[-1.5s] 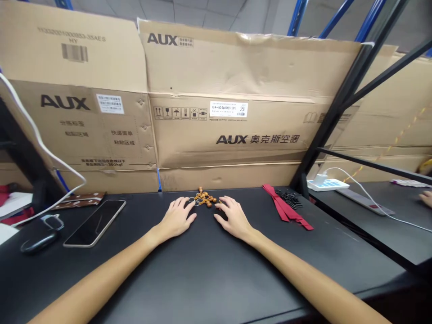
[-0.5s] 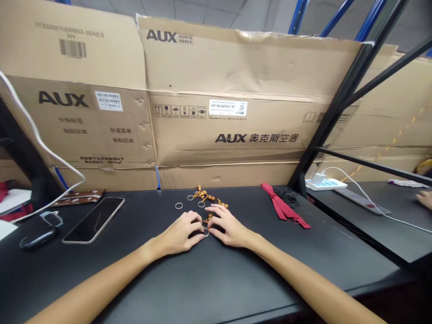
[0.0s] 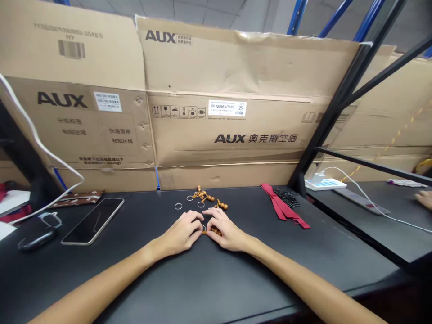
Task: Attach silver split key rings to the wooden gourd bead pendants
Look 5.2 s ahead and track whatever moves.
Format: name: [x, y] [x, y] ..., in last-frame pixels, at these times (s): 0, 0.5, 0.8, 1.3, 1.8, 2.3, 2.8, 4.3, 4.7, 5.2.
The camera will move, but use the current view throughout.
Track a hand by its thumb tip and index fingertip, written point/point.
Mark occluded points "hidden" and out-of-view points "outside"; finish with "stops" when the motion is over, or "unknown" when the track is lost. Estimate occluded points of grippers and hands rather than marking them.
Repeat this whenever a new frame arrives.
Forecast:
silver split key ring: [203, 229] [204, 228] [204, 228] [202, 225] [194, 215] [185, 205] stops
silver split key ring: [200, 204] [200, 204] [200, 204] [200, 204] [201, 204] [204, 230] [205, 227] [204, 225] [202, 223] [200, 221]
wooden gourd bead pendant: [214, 230] [214, 229] [213, 225] [216, 216] hidden hidden hidden hidden hidden hidden
wooden gourd bead pendant: [210, 198] [210, 198] [210, 198] [210, 198] [210, 198] [203, 215] [209, 221] [209, 225] [207, 228] [207, 228]
left hand: [202, 231]/[202, 234] [202, 231]/[202, 234] [202, 231]/[202, 234] [200, 227]/[200, 231] [202, 219]/[204, 210] [202, 235]/[202, 235] [203, 234]/[204, 232] [201, 228]/[203, 233] stops
right hand: [210, 232]/[210, 234] [209, 229]/[210, 231] [211, 225]/[211, 227] [217, 215]/[216, 217] [217, 212]/[213, 211] [213, 229]/[205, 224] [211, 226]/[211, 228] [210, 223]/[210, 226] [209, 226]/[209, 229] [209, 226]/[209, 230]

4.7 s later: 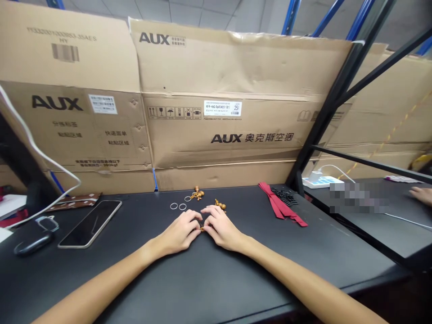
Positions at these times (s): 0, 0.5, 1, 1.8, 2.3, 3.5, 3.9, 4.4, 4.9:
silver split key ring: [199, 224] [197, 222] [194, 219] [184, 211] stops
silver split key ring: [188, 199] [188, 199] [188, 199] [202, 225] [209, 242] [201, 232] [202, 231] hidden hidden
wooden gourd bead pendant: [205, 229] [204, 229] [210, 220] hidden hidden hidden hidden hidden hidden
wooden gourd bead pendant: [199, 194] [199, 194] [199, 194] [196, 212] hidden [205, 228] stops
left hand: [199, 230]/[200, 234] [199, 230]/[200, 234] [194, 221]/[193, 226] [202, 243]/[208, 233] [205, 251]/[212, 244] [198, 227]/[200, 232] [199, 228]/[204, 229] [199, 228]/[203, 232] [200, 229]/[204, 233]
right hand: [206, 226]/[206, 230] [206, 227]/[206, 231] [210, 218]/[211, 220] [212, 220]/[204, 213] [215, 231]/[207, 234] [206, 230]/[205, 232] [206, 230]/[205, 233] [208, 227]/[207, 225] [207, 226]/[204, 224]

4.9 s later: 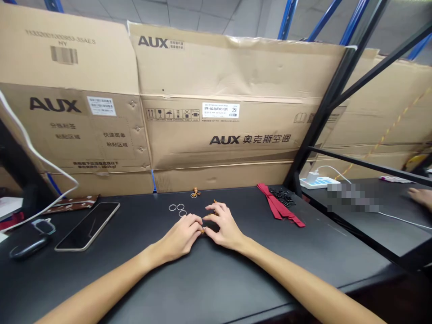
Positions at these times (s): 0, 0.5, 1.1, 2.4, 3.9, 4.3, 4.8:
silver split key ring: [193, 195] [193, 195] [193, 195] [193, 195] [202, 232] [199, 233] [195, 234]
wooden gourd bead pendant: [203, 230] [203, 231] [203, 233] [214, 221] hidden hidden hidden
wooden gourd bead pendant: [196, 192] [196, 192] [196, 192] [196, 192] [207, 229] [208, 228] [205, 231]
left hand: [199, 231]/[203, 234] [198, 231]/[203, 234] [200, 229]/[207, 224] [188, 217]/[190, 206] [198, 245]/[205, 239] [195, 239]/[198, 237] [195, 239]/[196, 236]
right hand: [206, 228]/[203, 225] [208, 223]/[208, 227] [211, 221]/[207, 222] [206, 227]/[206, 209] [212, 231]/[205, 230] [212, 233]/[208, 228] [207, 233]/[204, 232]

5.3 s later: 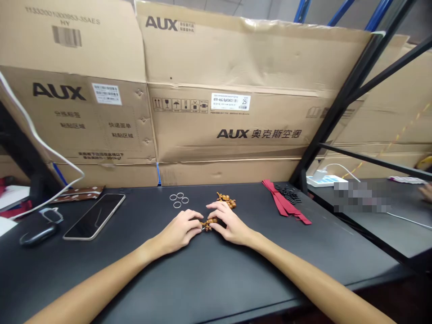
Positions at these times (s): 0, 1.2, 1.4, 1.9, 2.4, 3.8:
left hand: [200, 229]/[203, 232] [201, 232]/[200, 231] [200, 230]/[201, 234] [201, 232]/[203, 232] [200, 231]/[202, 235] [203, 232]/[207, 224]

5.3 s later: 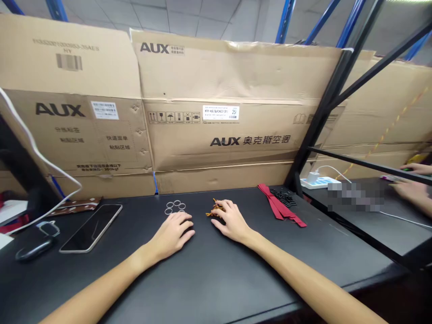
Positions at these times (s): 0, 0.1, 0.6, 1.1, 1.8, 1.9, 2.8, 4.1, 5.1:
wooden gourd bead pendant: [214, 214] [214, 214] hidden hidden hidden hidden hidden [227, 215] [227, 215]
left hand: [192, 231]/[194, 226] [196, 237]/[198, 231] [196, 241]/[199, 223] [195, 238]/[195, 222] [195, 233]/[193, 221] [194, 234]/[192, 221] [194, 235]/[192, 220] [195, 253]/[197, 222] [195, 245]/[198, 223]
right hand: [214, 220]/[212, 214] [213, 221]/[211, 214] [205, 240]/[201, 220] [209, 229]/[206, 216] [213, 219]/[210, 210] [213, 219]/[211, 210] [206, 242]/[202, 226] [206, 254]/[199, 223] [206, 249]/[199, 227]

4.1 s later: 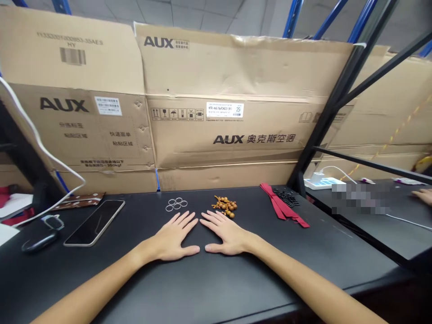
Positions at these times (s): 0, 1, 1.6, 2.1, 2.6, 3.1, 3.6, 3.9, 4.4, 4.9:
silver split key ring: [177, 206] [177, 206] [178, 206] [191, 216] [194, 223] [191, 223] [192, 224] [192, 225] [199, 226] [200, 228]
wooden gourd bead pendant: [229, 213] [229, 213] [228, 210] [214, 219] [213, 223] [212, 224] [213, 224] [213, 222] [209, 225] [207, 228]
left hand: [196, 250]/[199, 220] [196, 242]/[199, 220] [190, 224]/[186, 214] [192, 227]/[194, 220] [192, 226]/[192, 230] [189, 224]/[189, 231] [190, 223]/[190, 230] [191, 225]/[190, 231] [199, 224]/[198, 233] [200, 224]/[198, 234]
right hand: [207, 251]/[200, 221] [207, 247]/[201, 225] [233, 210]/[232, 212] [218, 223]/[213, 220] [218, 227]/[211, 224] [214, 227]/[211, 226] [213, 227]/[211, 227] [209, 225]/[209, 225] [205, 229]/[204, 227] [204, 234]/[205, 231]

